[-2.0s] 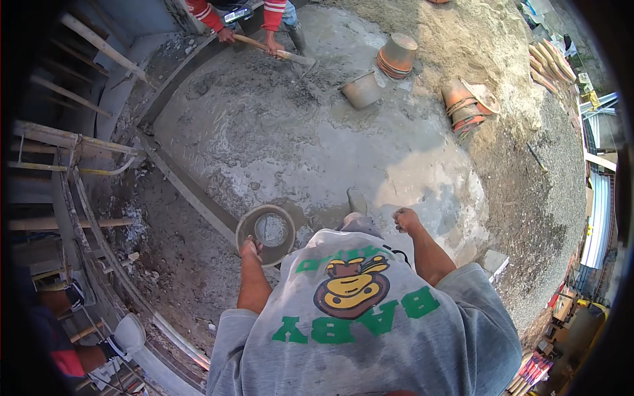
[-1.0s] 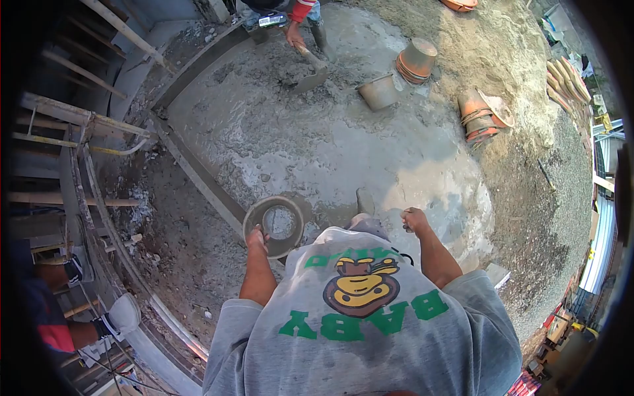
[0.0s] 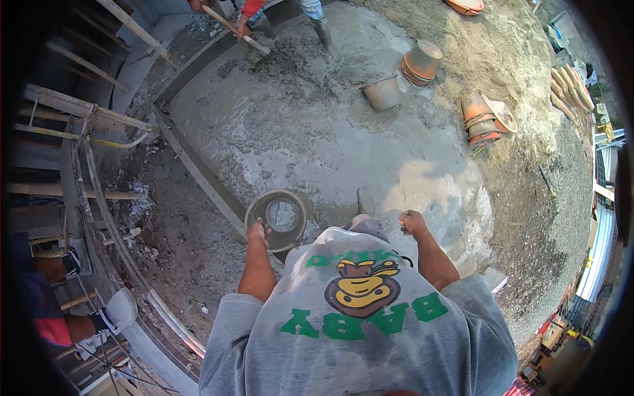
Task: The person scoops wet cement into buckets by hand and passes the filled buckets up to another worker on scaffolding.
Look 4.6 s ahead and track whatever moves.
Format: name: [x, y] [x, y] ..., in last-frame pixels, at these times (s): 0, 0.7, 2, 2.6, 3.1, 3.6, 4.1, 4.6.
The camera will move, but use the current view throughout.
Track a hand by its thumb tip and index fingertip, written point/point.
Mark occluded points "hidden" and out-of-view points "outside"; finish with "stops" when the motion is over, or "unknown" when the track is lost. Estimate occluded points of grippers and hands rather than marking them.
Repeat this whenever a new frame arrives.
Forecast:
right hand: [400, 216]/[401, 216] [400, 216]/[400, 216] [399, 215]/[398, 215] [398, 217]/[398, 214] [396, 233]/[397, 231] [404, 225]/[404, 223] [404, 220]/[405, 218] [402, 219]/[402, 220]

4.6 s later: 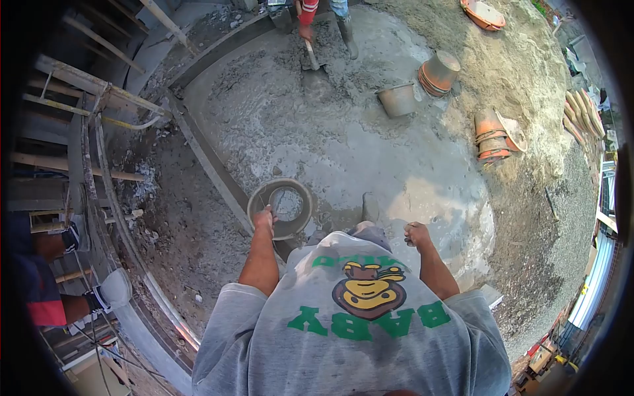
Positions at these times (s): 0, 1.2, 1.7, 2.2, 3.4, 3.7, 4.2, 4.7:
cement-coated bucket with wire handle: [280, 208] [277, 208] [293, 192] [298, 194] [296, 197] [301, 194] [308, 186] [316, 179]
left hand: [268, 204]/[272, 209] [265, 201]/[269, 206] [278, 188]/[282, 192] [286, 186]/[290, 190] [285, 190]/[288, 194] [286, 187]/[290, 191] [290, 181]/[294, 184] [295, 176]/[299, 179]
right hand: [406, 227]/[406, 228] [408, 220]/[407, 220] [418, 204]/[417, 205] [429, 190]/[431, 192] [432, 190]/[432, 190] [430, 180]/[432, 182] [427, 181]/[428, 179] [429, 176]/[430, 177]

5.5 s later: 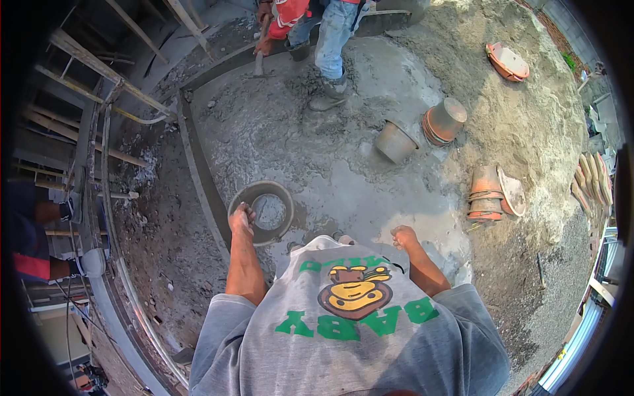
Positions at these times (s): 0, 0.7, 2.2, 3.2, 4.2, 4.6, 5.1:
cement-coated bucket with wire handle: [262, 212] [256, 178] [238, 161] [250, 150] [275, 51] [304, 37] [353, 32]
left hand: [243, 203]/[248, 205] [216, 173]/[222, 175] [227, 151]/[229, 152] [237, 148]/[238, 149] [264, 33]/[269, 39] [309, 22]/[311, 25] [347, 20]/[347, 24]
right hand: [392, 234]/[393, 232] [394, 222]/[395, 225] [292, 96]/[299, 81] [381, 154]/[382, 153] [299, 60]/[311, 69] [317, 53]/[318, 61] [362, 49]/[363, 51]

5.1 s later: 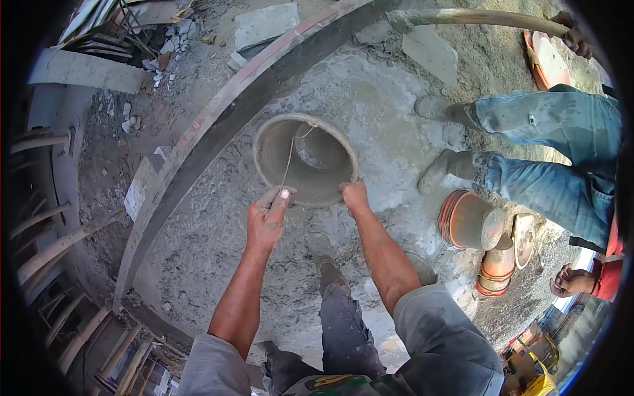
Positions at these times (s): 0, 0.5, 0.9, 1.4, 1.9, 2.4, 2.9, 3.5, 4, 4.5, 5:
cement-coated bucket with wire handle: [306, 159] [355, 106] [254, 211] [208, 298] outside hidden hidden hidden hidden hidden hidden
cement-coated bucket with grip on its wire handle: [420, 270] [420, 270] [420, 270] [420, 270] [420, 270] [420, 270] [420, 270] [408, 280] [359, 282] [252, 329] [327, 137]
left hand: [287, 192]/[293, 195] [320, 139]/[325, 152] [232, 255]/[241, 263] [206, 335]/[213, 337] outside unknown
right hand: [341, 186]/[342, 179] [370, 132]/[390, 117] [285, 224]/[291, 209] [247, 301]/[247, 297] [213, 380]/[213, 372] outside unknown

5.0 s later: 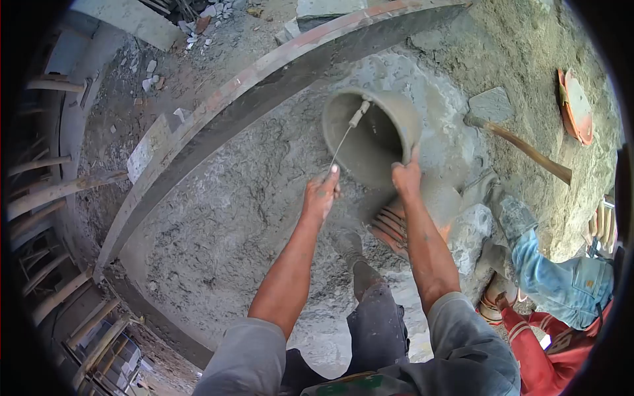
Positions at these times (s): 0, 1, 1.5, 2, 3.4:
cement-coated bucket with grip on its wire handle: [371, 134] [249, 200] [221, 272] [226, 262] hidden
left hand: [334, 168]/[336, 191] [216, 278]/[220, 288] [197, 321]/[201, 321] [188, 314]/[202, 322] unknown
right hand: [395, 166]/[415, 148] [259, 249]/[251, 229] [236, 298]/[236, 294] [238, 277]/[242, 265] unknown

